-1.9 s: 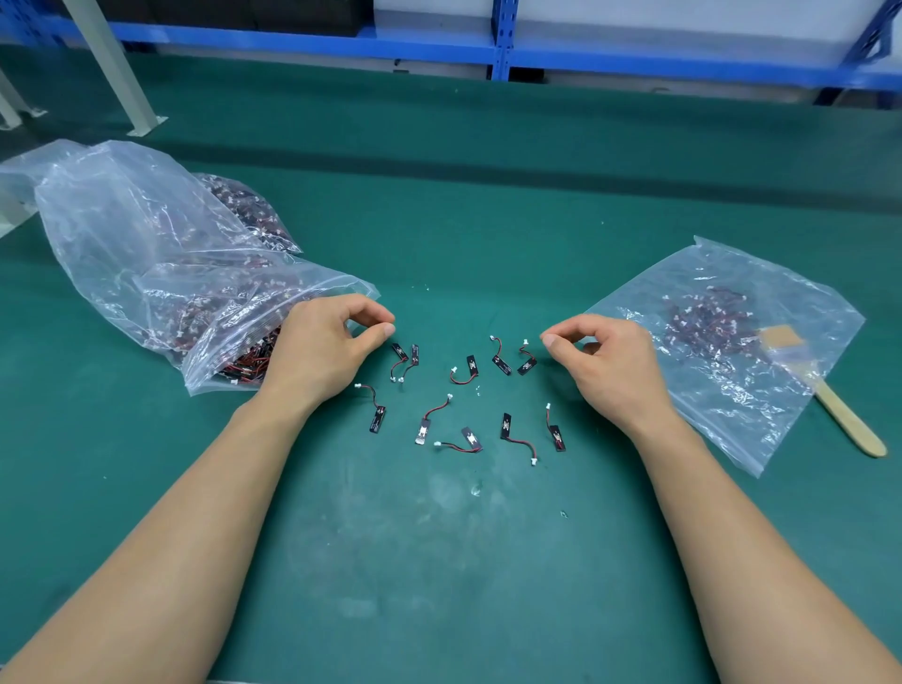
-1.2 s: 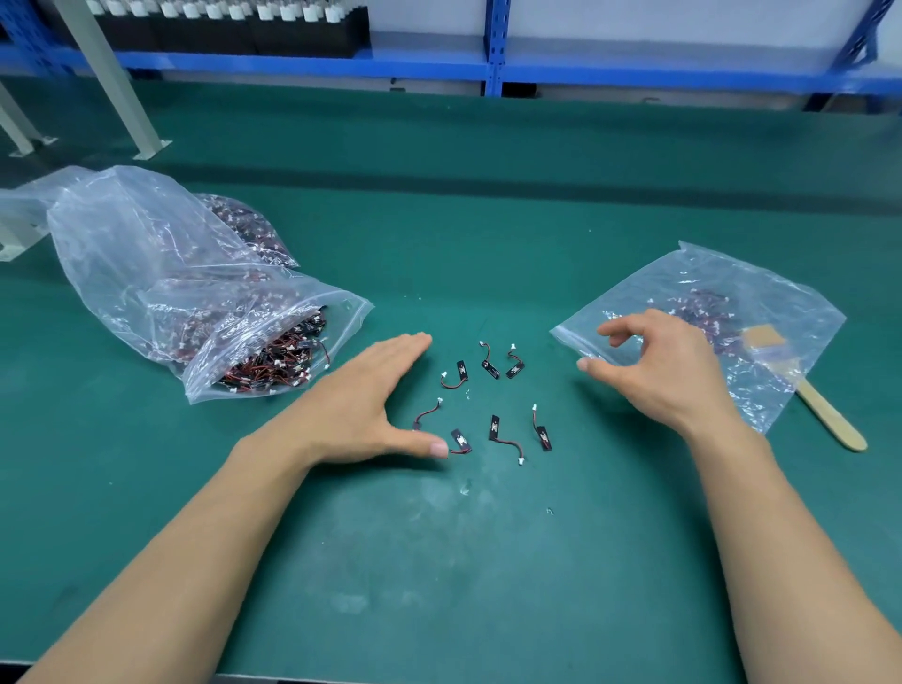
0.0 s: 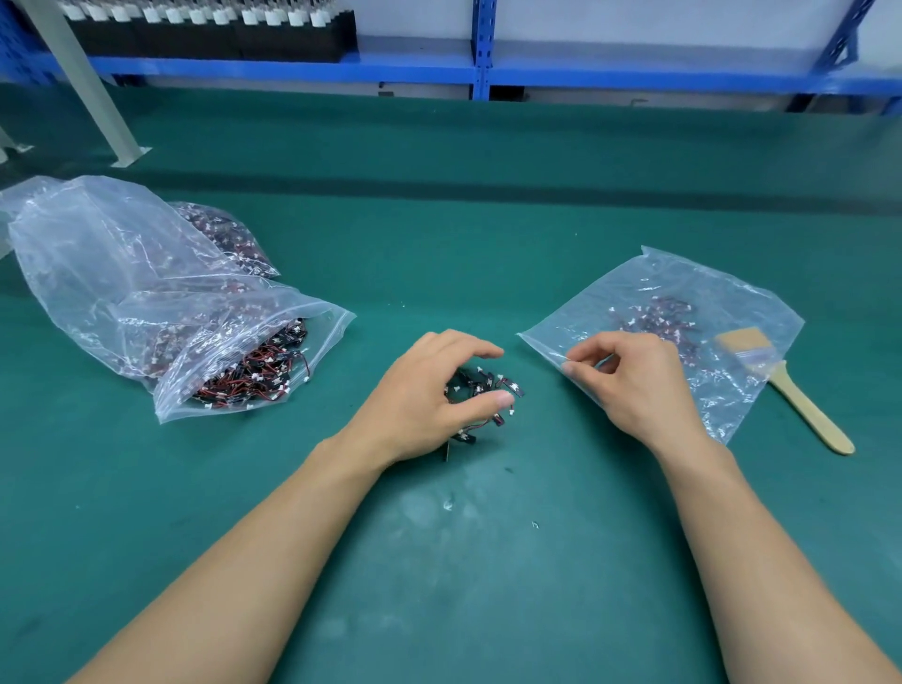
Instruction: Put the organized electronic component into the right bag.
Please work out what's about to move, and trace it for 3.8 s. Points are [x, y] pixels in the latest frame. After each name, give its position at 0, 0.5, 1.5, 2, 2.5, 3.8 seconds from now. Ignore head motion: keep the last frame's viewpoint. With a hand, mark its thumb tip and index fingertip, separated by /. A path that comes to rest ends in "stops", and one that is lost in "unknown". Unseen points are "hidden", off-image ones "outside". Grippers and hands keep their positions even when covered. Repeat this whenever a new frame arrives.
small clear zip bag of components: [669, 331] [669, 338] [670, 347] [661, 354] stops
bunch of small wired components: [479, 395] [487, 403] [537, 394] [542, 409] [554, 397] [585, 414]
left hand: [511, 400]/[500, 354] [516, 430]/[518, 376] [565, 361]/[551, 383] [541, 371]/[542, 393] [548, 342]/[546, 376] [591, 421]/[587, 406]
right hand: [564, 366]/[571, 370] [571, 350]/[569, 363] [565, 346]/[560, 353] [570, 337]/[563, 343] [568, 330]/[561, 338] [575, 326]/[569, 334]

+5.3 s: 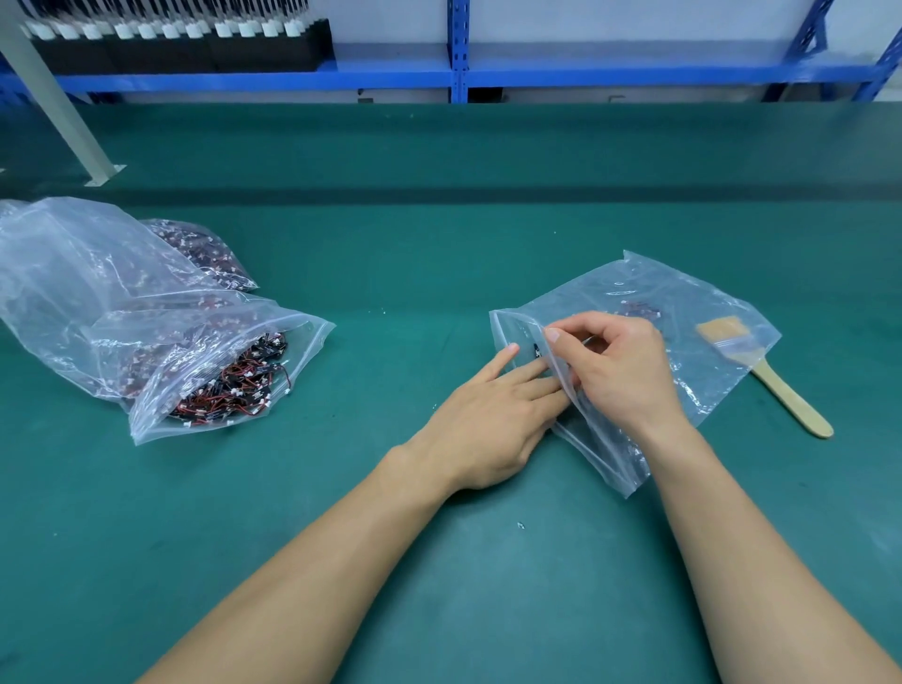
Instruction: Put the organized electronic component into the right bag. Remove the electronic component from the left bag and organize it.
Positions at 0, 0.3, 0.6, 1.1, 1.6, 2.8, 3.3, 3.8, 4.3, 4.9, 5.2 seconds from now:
left hand: [550, 410]/[590, 378] [508, 422]/[516, 417] [437, 398]/[422, 407] [289, 356]/[303, 357] [264, 378]/[288, 360] [382, 378]/[383, 354] [304, 376]/[334, 354] [263, 394]/[301, 357] [248, 385]/[281, 363] [268, 375]/[281, 354] [276, 354]/[287, 337]
right hand: [550, 330]/[546, 338] [519, 349]/[533, 367] [516, 390]/[538, 364] [536, 363]/[551, 348] [534, 367]/[540, 367] [544, 361]/[550, 365] [544, 361]/[548, 364] [536, 358]/[537, 354] [532, 358]/[535, 359] stops

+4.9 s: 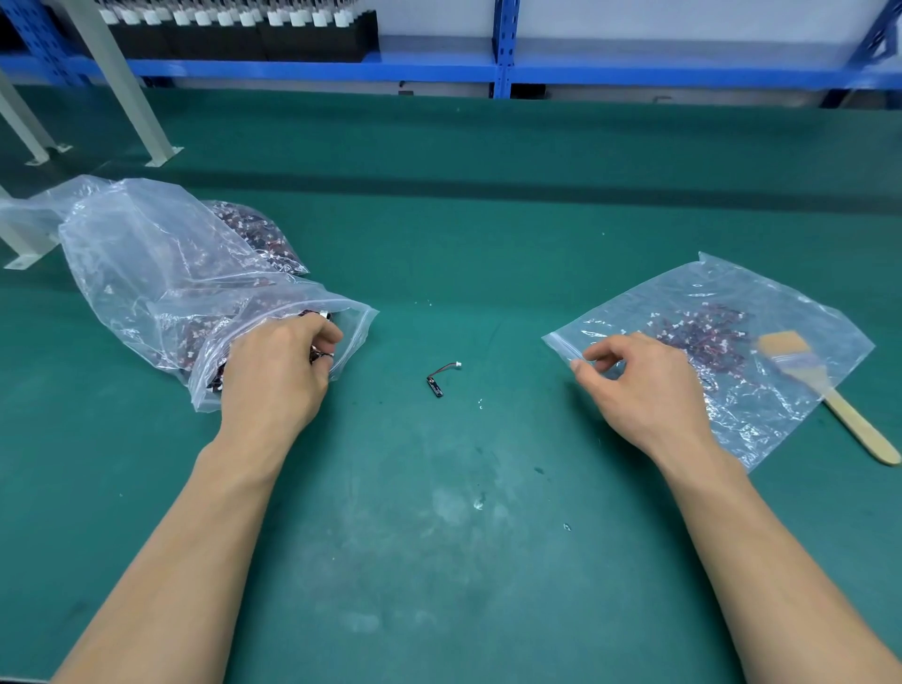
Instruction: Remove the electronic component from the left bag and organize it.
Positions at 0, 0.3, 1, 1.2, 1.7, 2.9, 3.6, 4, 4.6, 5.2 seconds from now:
small black component with wire: hidden [347, 352] [439, 366] [447, 365] [476, 364] hidden [469, 392] stops
small black component with wire: hidden hidden hidden hidden hidden [447, 373] [510, 390] [509, 393] stops
small black component with wire: hidden hidden hidden hidden hidden hidden [414, 389] [438, 379] [504, 373] [531, 385]
left hand: [320, 358]/[334, 338] [331, 338]/[342, 321] [426, 353]/[432, 335] [440, 359]/[439, 340] [444, 377]/[442, 349] [447, 364]/[442, 336] [437, 359]/[428, 331] [446, 363]/[438, 332] [449, 360]/[445, 336] [376, 351]/[385, 346]
right hand: [581, 360]/[583, 359] [579, 360]/[579, 359] [474, 365]/[478, 357] [448, 371]/[454, 363] [479, 363]/[482, 362] [452, 373]/[450, 375] [500, 377]/[495, 372] [468, 374]/[471, 375] [498, 374]/[503, 371] [531, 372]/[537, 375]

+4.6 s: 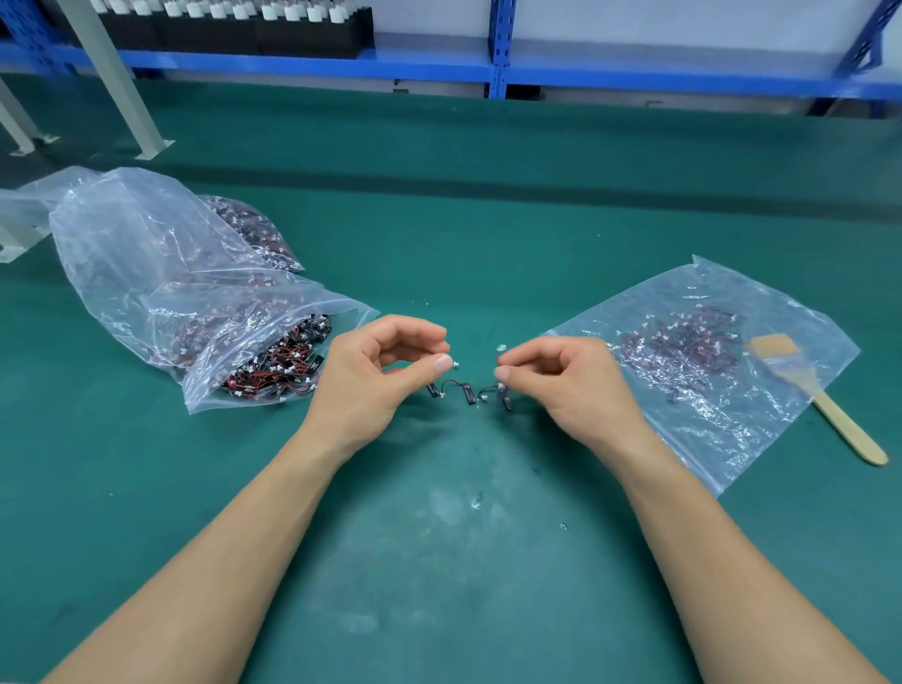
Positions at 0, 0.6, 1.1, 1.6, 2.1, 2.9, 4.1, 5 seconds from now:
small black component with wire: [502, 372] [528, 385] stops
left hand: [447, 359]/[444, 335] [373, 350]/[382, 345] [331, 357]/[344, 336] [302, 366]/[317, 328] [298, 362]/[322, 337] [322, 350]/[342, 330] [405, 373]/[410, 351] [306, 363]/[318, 334]
right hand: [496, 373]/[501, 370] [528, 372]/[534, 375] [552, 354]/[554, 369] [556, 353]/[557, 368] [556, 351]/[558, 366] [555, 351]/[557, 366] [549, 353]/[552, 371] [551, 353]/[554, 373]

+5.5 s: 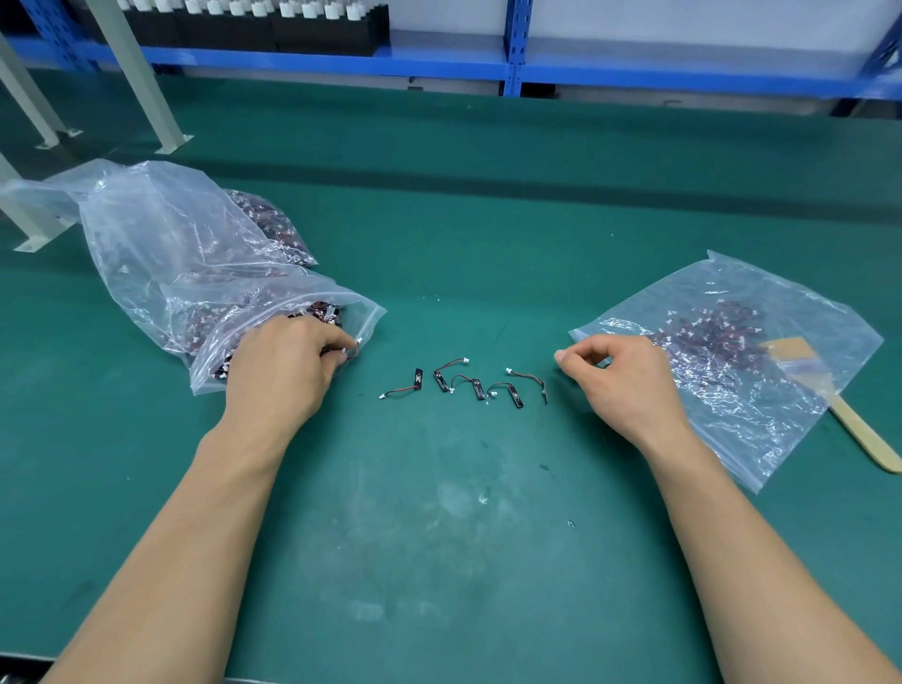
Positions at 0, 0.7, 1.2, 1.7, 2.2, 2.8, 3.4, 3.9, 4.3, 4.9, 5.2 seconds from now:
tangled clump of wired components: hidden hidden [334, 337] [336, 326] [347, 331] [348, 333] [342, 348] [369, 363] [449, 441] [475, 462] [468, 463]
left hand: [336, 351]/[351, 340] [317, 356]/[353, 327] [327, 352]/[351, 335] [313, 331]/[335, 322] [335, 328]/[358, 314] [344, 324]/[365, 315] [350, 336]/[372, 330] [378, 354]/[393, 347] [459, 434]/[471, 436] [477, 461]/[491, 433] [463, 440]/[466, 425]

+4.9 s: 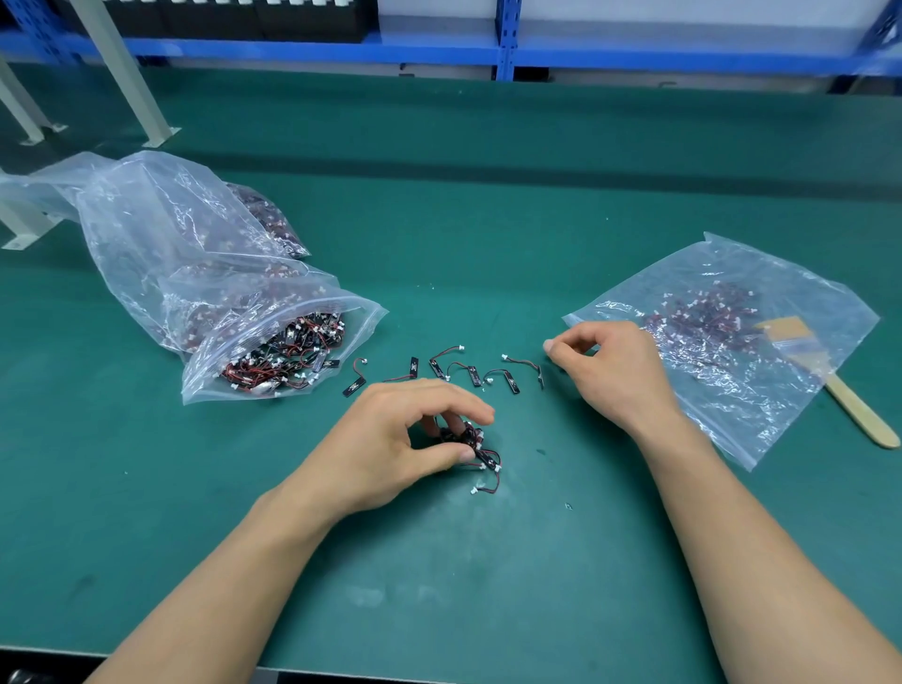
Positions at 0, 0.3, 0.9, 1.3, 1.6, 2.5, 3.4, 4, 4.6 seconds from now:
small black component with wire: [355, 382] [355, 382] [352, 392] [391, 419] [402, 426] [405, 419] stops
left hand: [473, 447]/[487, 419] [459, 427]/[462, 411] [356, 399]/[373, 381] [396, 431]/[410, 421] [400, 435]/[411, 429] [402, 394]/[407, 377] [421, 412]/[417, 386] [413, 412]/[415, 400] [454, 461]/[451, 441]
right hand: [551, 341]/[554, 359] [550, 341]/[553, 359] [536, 341]/[540, 359] [536, 338]/[541, 357] [519, 343]/[524, 363] [518, 345]/[526, 365] [500, 362]/[506, 376] [446, 452]/[444, 421] [471, 460]/[466, 443]

